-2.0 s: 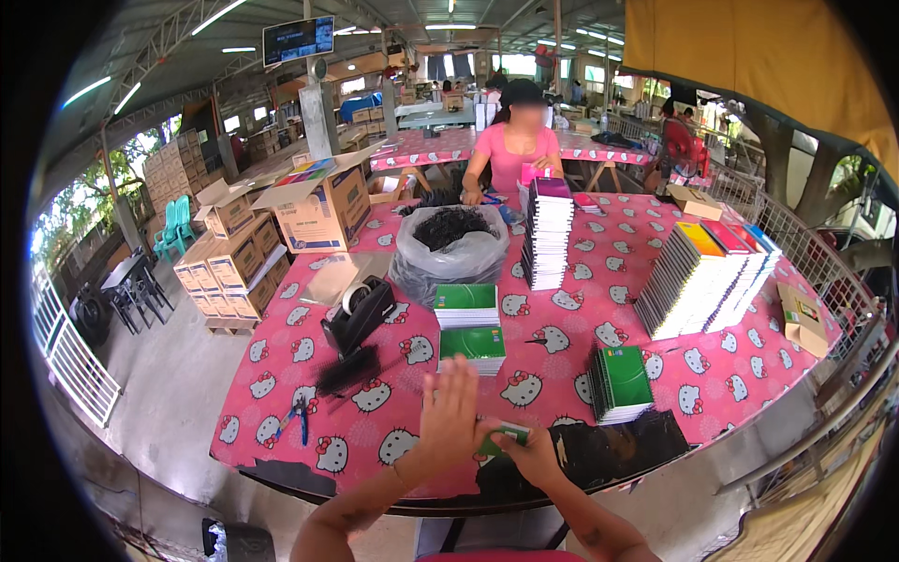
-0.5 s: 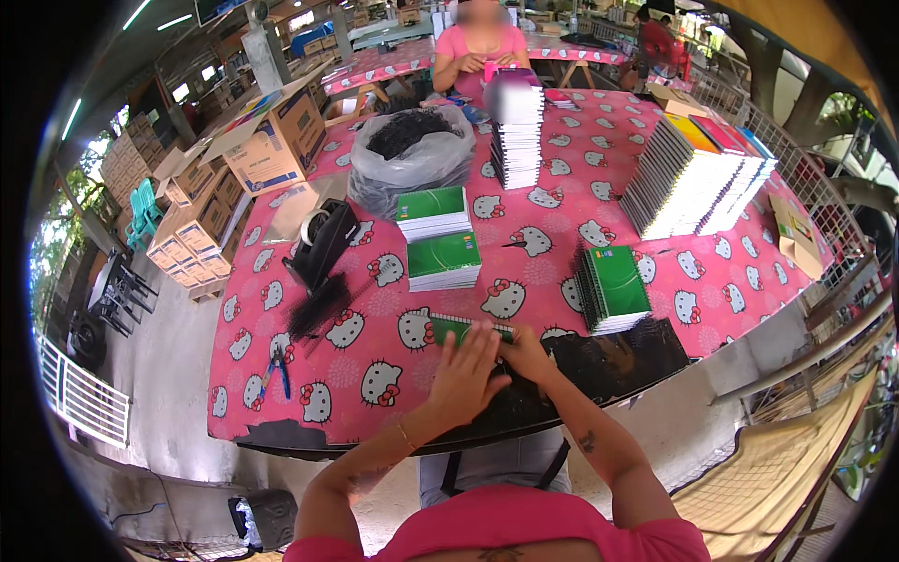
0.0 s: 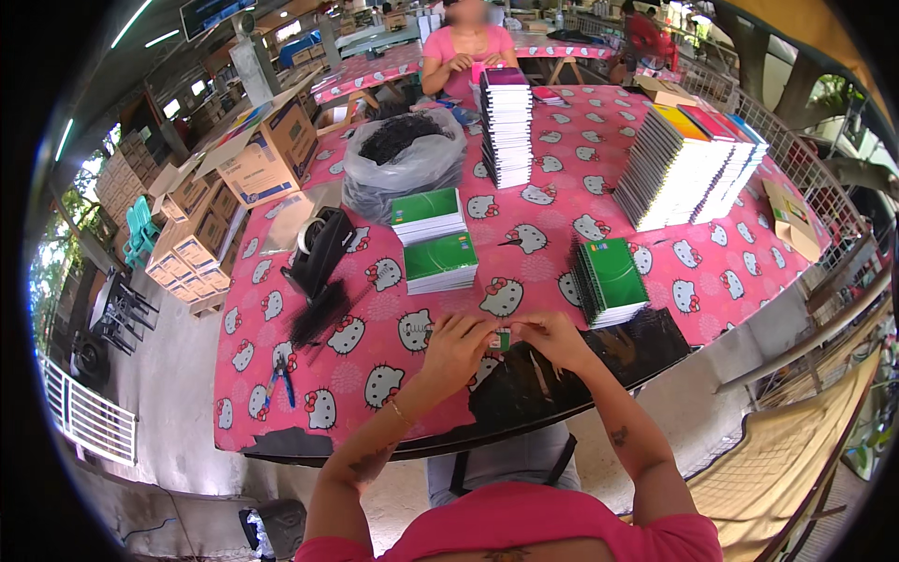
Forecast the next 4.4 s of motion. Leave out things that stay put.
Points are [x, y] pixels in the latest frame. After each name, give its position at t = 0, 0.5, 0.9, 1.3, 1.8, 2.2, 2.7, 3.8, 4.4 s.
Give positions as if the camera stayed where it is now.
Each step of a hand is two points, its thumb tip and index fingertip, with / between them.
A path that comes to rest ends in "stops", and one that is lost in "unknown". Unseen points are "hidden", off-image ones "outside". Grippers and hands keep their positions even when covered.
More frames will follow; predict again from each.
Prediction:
green notebook: [485, 339] [492, 345] [551, 250] [613, 270] stops
green notebook: [440, 256] [440, 256] [440, 256] [440, 256] [438, 254] [496, 340] [482, 349] [481, 339] [480, 336]
black spiral coil: hidden hidden hidden hidden hidden hidden hidden [395, 350] [388, 331]
left hand: [490, 339]/[494, 326] [490, 344]/[492, 330] [531, 277]/[542, 261] [587, 293]/[604, 286] [439, 281]/[438, 263] [479, 338]/[487, 323] [371, 291]/[364, 295] [432, 347]/[429, 336] [428, 330]/[426, 324]
right hand: [514, 333]/[508, 321] [510, 341]/[510, 332] [598, 303]/[628, 268] [625, 309]/[641, 278] [673, 326]/[679, 311] [503, 345]/[502, 324] [493, 351]/[485, 335] stops

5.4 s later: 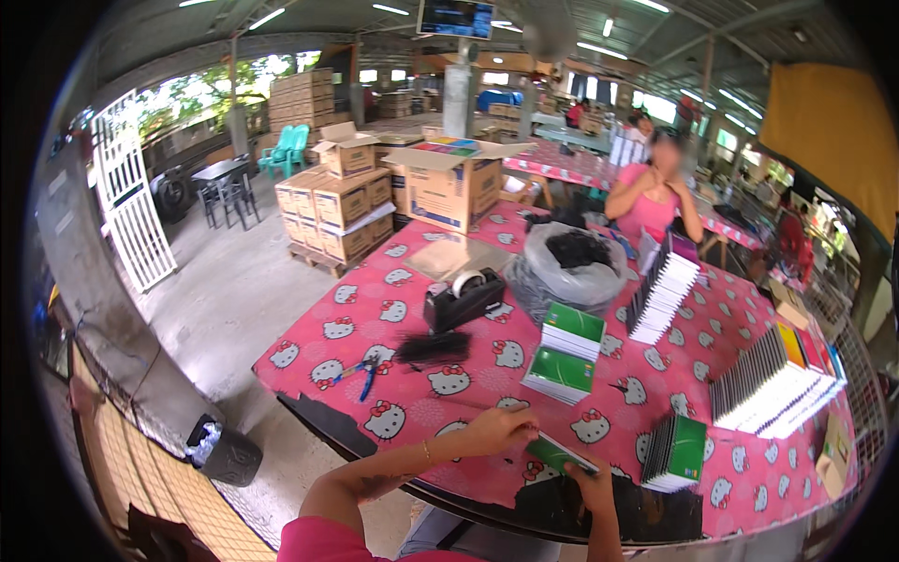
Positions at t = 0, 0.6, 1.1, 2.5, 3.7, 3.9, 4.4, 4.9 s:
black spiral coil: [485, 410] [480, 401] [513, 404] [520, 408] [525, 418] [525, 423] [511, 410] [520, 414]
left hand: [533, 436]/[534, 428] [546, 446]/[551, 427] [560, 475]/[565, 430] [479, 485]/[476, 475] [510, 480]/[510, 453] [506, 488]/[510, 467] [548, 460]/[548, 449] [548, 475]/[569, 445]
right hand: [567, 468]/[567, 455] [569, 467]/[571, 453] [578, 456]/[581, 447] [578, 474]/[583, 465] [562, 470]/[566, 459] [560, 472]/[563, 463] [554, 479]/[557, 471] [555, 479]/[559, 470]

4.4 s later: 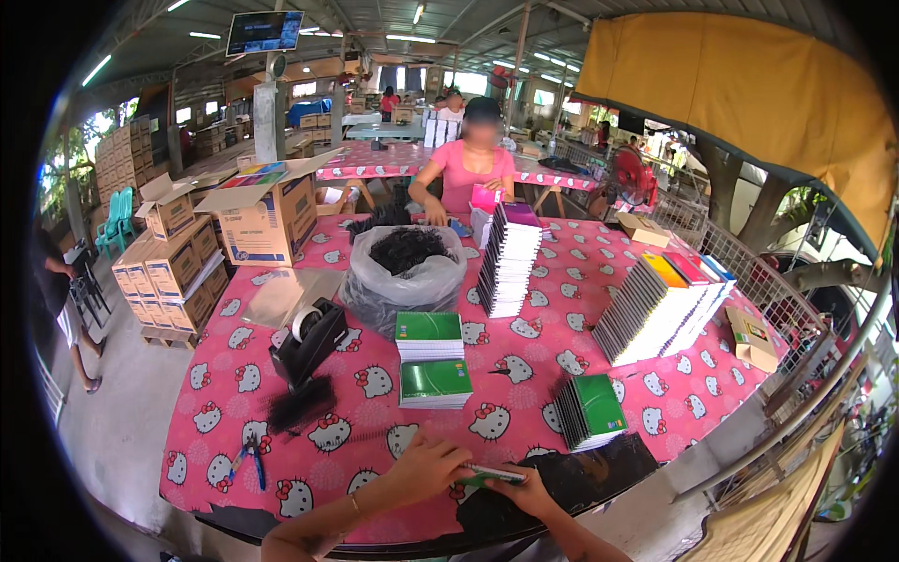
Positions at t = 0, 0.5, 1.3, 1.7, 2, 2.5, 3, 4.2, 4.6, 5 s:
green notebook: [486, 476] [487, 476] [483, 467] [483, 452] [478, 441] [468, 442] [476, 448] [486, 448] [626, 380] [612, 390]
black spiral coil: [407, 440] [418, 440] [436, 439] [467, 429] [469, 427] [462, 430] [458, 437] hidden hidden hidden
left hand: [470, 473]/[465, 461] [479, 487]/[483, 451] [474, 483]/[473, 445] [481, 498]/[478, 451] [488, 494]/[476, 444] [501, 496]/[496, 450] [482, 454]/[482, 439] [484, 445]/[491, 435] [620, 369]/[618, 356] [608, 367]/[610, 348]
right hand: [487, 483]/[486, 474] [488, 484]/[487, 473] [483, 473]/[483, 463] [488, 466]/[486, 451] [482, 457]/[480, 443] [478, 457]/[472, 446] [489, 457]/[489, 439] [604, 438]/[613, 423] [615, 434]/[656, 392] [685, 422]/[685, 405]

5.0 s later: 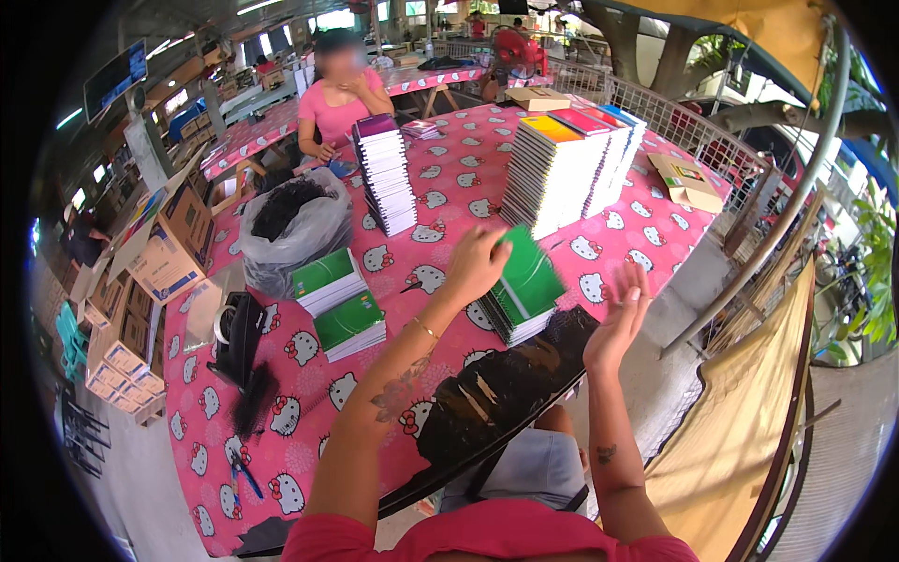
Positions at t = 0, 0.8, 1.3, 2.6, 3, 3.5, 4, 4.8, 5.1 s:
green notebook: [528, 271] [519, 283] stops
green notebook: [347, 319] [348, 317] [427, 382] [429, 379] [428, 379] [429, 377] [433, 381] [417, 379] [407, 374]
black spiral coil: hidden hidden hidden [359, 384] [358, 368] [372, 356] [395, 363] hidden hidden
left hand: [512, 249]/[509, 228] [361, 344]/[364, 326] [345, 389]/[331, 374] [374, 377]/[372, 373] [415, 389]/[389, 351] [418, 377]/[382, 333] [430, 361]/[385, 317] [424, 384]/[405, 347] [421, 381]/[395, 337]
right hand: [615, 288]/[612, 268] [504, 313]/[513, 289] [443, 381]/[444, 368] [441, 383]/[431, 372] [438, 381]/[429, 369] [434, 377]/[424, 364] [431, 385]/[421, 375] [416, 390]/[408, 373] [405, 382]/[400, 370]

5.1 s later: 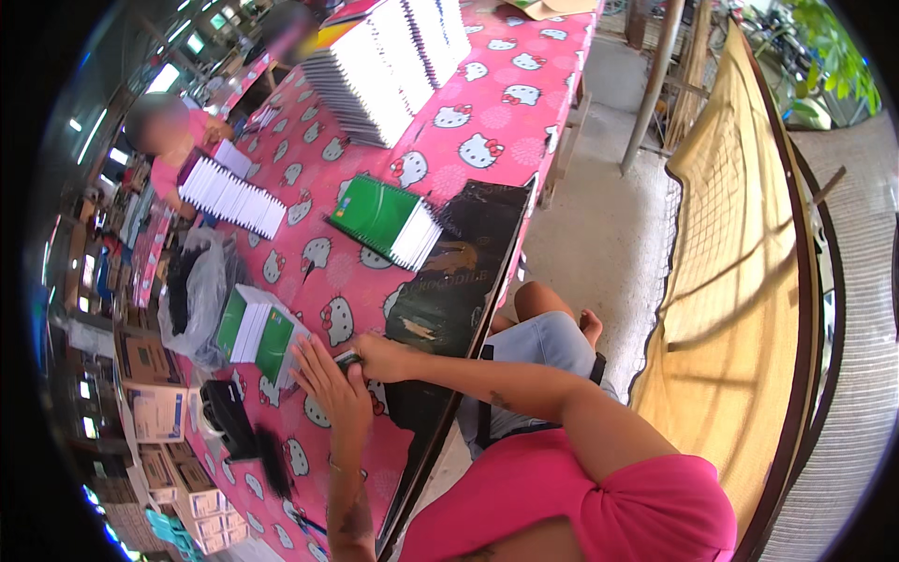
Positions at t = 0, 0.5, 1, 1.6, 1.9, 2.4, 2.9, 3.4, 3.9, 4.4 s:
green notebook: [347, 361] [342, 363] [354, 361] [361, 377] [356, 371] [371, 364] [328, 353] [384, 210] [368, 217] [395, 195]
left hand: [356, 362]/[311, 338] [342, 373]/[322, 353] [351, 363]/[344, 354] [369, 358]/[354, 345] [369, 359]/[359, 347] [375, 364]/[362, 351] [323, 369]/[317, 354] [369, 252]/[373, 233] [316, 275]/[312, 267] [376, 185]/[376, 220]
right hand: [349, 370]/[338, 362] [346, 378]/[336, 364] [358, 376]/[340, 358] [375, 348]/[370, 337] [378, 342]/[375, 335] [372, 335]/[374, 333] [429, 222]/[420, 191] [434, 213]/[422, 186] [390, 205]/[391, 163] [378, 164]/[391, 191]

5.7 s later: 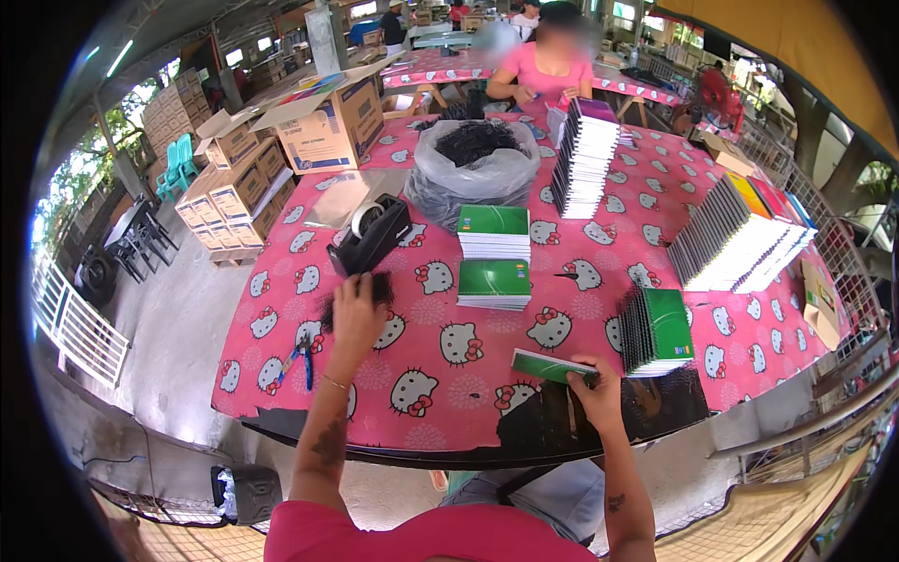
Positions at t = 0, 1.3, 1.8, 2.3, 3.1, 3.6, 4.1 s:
black spiral coil: hidden [473, 379] [464, 354] [474, 350] [486, 346] [486, 347] [478, 349]
left hand: [377, 302]/[369, 274] [517, 377]/[510, 349] [494, 362]/[495, 348] [496, 353]/[496, 348] [522, 362]/[525, 350] [520, 360]/[527, 354] [517, 357]/[518, 360]
right hand: [566, 375]/[571, 362] [558, 383]/[556, 366] [551, 387]/[550, 369] [553, 386]/[552, 366] [558, 388]/[557, 374] stops

